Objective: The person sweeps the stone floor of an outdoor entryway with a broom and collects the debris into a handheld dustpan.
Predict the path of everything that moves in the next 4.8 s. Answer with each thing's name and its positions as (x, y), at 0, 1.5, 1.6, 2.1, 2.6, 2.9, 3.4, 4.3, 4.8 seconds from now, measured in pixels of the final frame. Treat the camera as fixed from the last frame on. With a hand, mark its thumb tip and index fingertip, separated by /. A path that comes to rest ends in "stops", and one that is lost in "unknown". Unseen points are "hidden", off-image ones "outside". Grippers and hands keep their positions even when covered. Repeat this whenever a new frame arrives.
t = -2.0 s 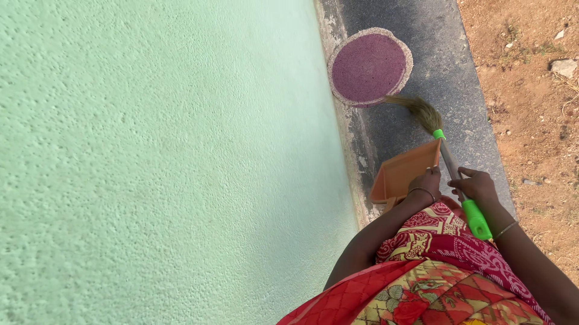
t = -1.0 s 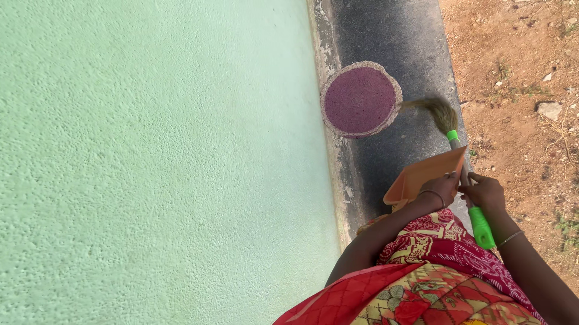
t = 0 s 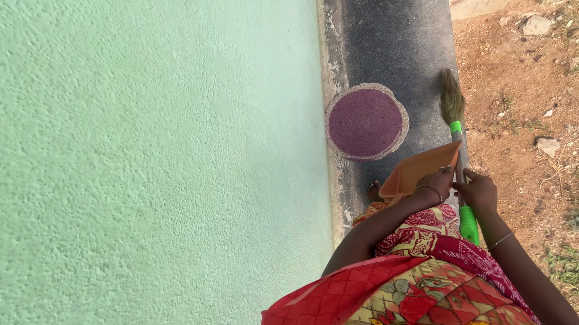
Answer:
grass broom with green and grey handle: (456, 128) (376, 66) (380, 64) (402, 28) (352, 42) (348, 43) (384, 14) (346, 3) outside
orange plastic dustpan: (419, 172) (363, 100) (367, 97) (367, 86) (344, 67) (341, 61) (348, 48) (333, 35) outside
left hand: (447, 186)/(447, 173) (394, 103)/(388, 90) (394, 101)/(390, 92) (388, 93)/(387, 79) (370, 65)/(364, 53) (368, 61)/(363, 54) (369, 50)/(370, 41) (357, 28)/(353, 26) outside
right hand: (451, 184)/(465, 169) (398, 104)/(400, 92) (400, 96)/(403, 85) (409, 75)/(418, 64) (373, 72)/(376, 64) (365, 66)/(366, 72) (386, 48)/(398, 43) (362, 35)/(366, 25) outside

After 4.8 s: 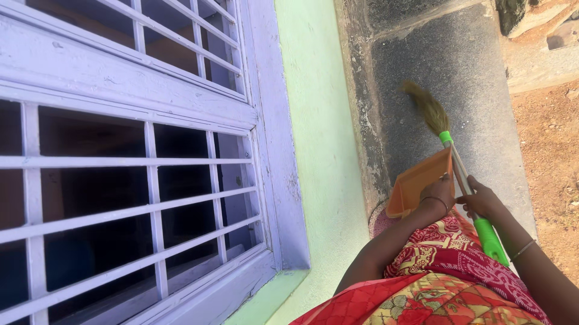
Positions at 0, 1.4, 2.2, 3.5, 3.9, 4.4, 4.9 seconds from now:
grass broom with green and grey handle: (446, 138) (398, 84) (448, 39) (474, 186) (487, 248) (436, 272) (424, 273)
orange plastic dustpan: (419, 183) (383, 132) (390, 93) (441, 147) (454, 169) (472, 175) (463, 205)
left hand: (451, 197)/(445, 180) (414, 128)/(406, 117) (414, 99)/(415, 87) (436, 171)/(461, 163) (438, 189)/(464, 192) (451, 187)/(471, 200) (436, 209)/(450, 226)
right hand: (457, 200)/(467, 175) (420, 139)/(423, 115) (432, 84)/(444, 77) (429, 207)/(445, 207) (433, 230)/(438, 237) (414, 235)/(412, 245) (403, 230)/(398, 235)

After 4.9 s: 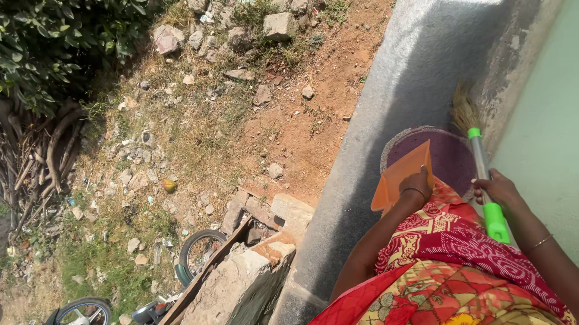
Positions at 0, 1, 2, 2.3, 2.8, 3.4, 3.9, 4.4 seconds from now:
grass broom with green and grey handle: (474, 134) (502, 107) (496, 100) (464, 95) (484, 82) (457, 66) (466, 86) (460, 66)
orange plastic dustpan: (402, 177) (443, 120) (418, 110) (417, 113) (423, 95) (415, 91) (423, 101) (418, 92)
left hand: (426, 184)/(421, 164) (463, 140)/(471, 123) (450, 133)/(454, 121) (445, 144)/(451, 127) (441, 123)/(449, 108) (441, 126)/(449, 101) (443, 142)/(457, 116) (447, 126)/(461, 108)
right hand: (470, 180)/(477, 175) (483, 139)/(490, 141) (470, 143)/(487, 138) (451, 140)/(463, 133) (456, 132)/(480, 124) (445, 126)/(461, 113) (448, 130)/(462, 123) (450, 113)/(462, 100)

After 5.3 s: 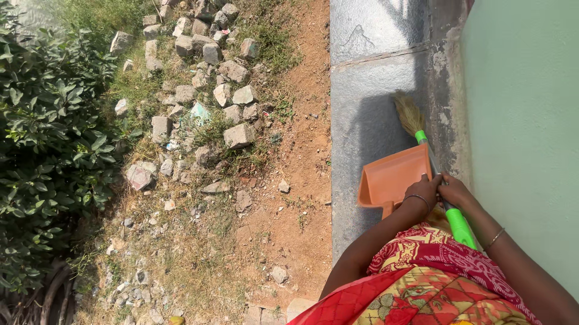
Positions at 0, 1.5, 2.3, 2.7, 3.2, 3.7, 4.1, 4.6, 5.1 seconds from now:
grass broom with green and grey handle: (421, 137) (409, 83) (369, 46) (401, 5) (408, 17) (412, 15) outside outside outside
orange plastic dustpan: (394, 176) (376, 114) (352, 84) (374, 48) (379, 47) (380, 36) (379, 29) (378, 29) (363, 23)
left hand: (439, 196)/(440, 177) (409, 125)/(408, 121) (386, 80)/(382, 74) (401, 52)/(403, 42) (412, 46)/(410, 42) (414, 36)/(409, 27) (412, 19)/(409, 20) (413, 19)/(409, 18) (397, 10)/(393, 10)
right hand: (435, 187)/(438, 167) (408, 113)/(413, 112) (389, 76)/(397, 66) (411, 47)/(421, 36) (411, 42)/(415, 42) (411, 39)/(411, 40) (412, 30)/(411, 24) (415, 20)/(416, 16) (400, 10)/(401, 5)

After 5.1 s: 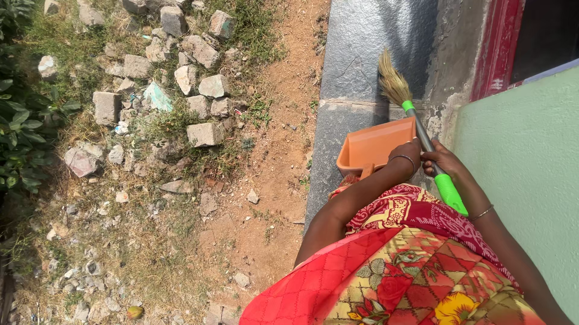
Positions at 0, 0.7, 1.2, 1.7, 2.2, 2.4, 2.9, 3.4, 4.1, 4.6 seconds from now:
grass broom with green and grey handle: (408, 107) (434, 125) (393, 97) (414, 87) (363, 63) (373, 40) (452, 8) (462, 10) outside outside
orange plastic dustpan: (376, 146) (374, 139) (362, 135) (374, 124) (350, 97) (358, 83) (399, 57) (404, 53) outside outside
left hand: (419, 154)/(415, 146) (412, 148)/(410, 138) (404, 146)/(398, 139) (415, 141)/(410, 126) (401, 95)/(387, 88) (405, 80)/(392, 72) (439, 61)/(434, 45) (441, 56)/(437, 45) outside outside
right hand: (423, 154)/(424, 139) (422, 150)/(433, 146) (401, 145)/(406, 127) (408, 131)/(411, 118) (393, 103)/(392, 83) (401, 91)/(399, 67) (445, 67)/(459, 45) (453, 54)/(459, 41) outside outside

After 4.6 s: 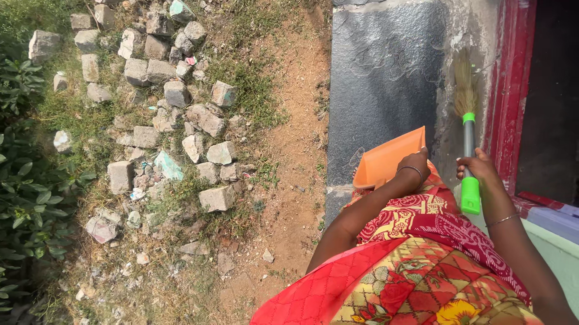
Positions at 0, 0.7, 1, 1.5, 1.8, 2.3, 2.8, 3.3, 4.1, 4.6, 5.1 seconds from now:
grass broom with green and grey handle: (469, 118) (422, 62) (493, 31) (482, 45) (424, 45) outside outside outside outside outside outside
orange plastic dustpan: (389, 159) (399, 114) (408, 107) (411, 103) (408, 92) (406, 49) (386, 32) outside outside outside outside
left hand: (423, 166)/(422, 152) (440, 115)/(432, 103) (446, 107)/(441, 93) (450, 99)/(443, 84) (452, 92)/(442, 81) (450, 50)/(443, 34) (434, 28)/(423, 15) outside outside outside outside
right hand: (455, 159)/(478, 143) (449, 120)/(453, 99) (485, 97)/(502, 76) (476, 93)/(488, 73) (446, 91)/(448, 70) (445, 49)/(454, 27) (428, 27)/(434, 7) outside outside outside outside

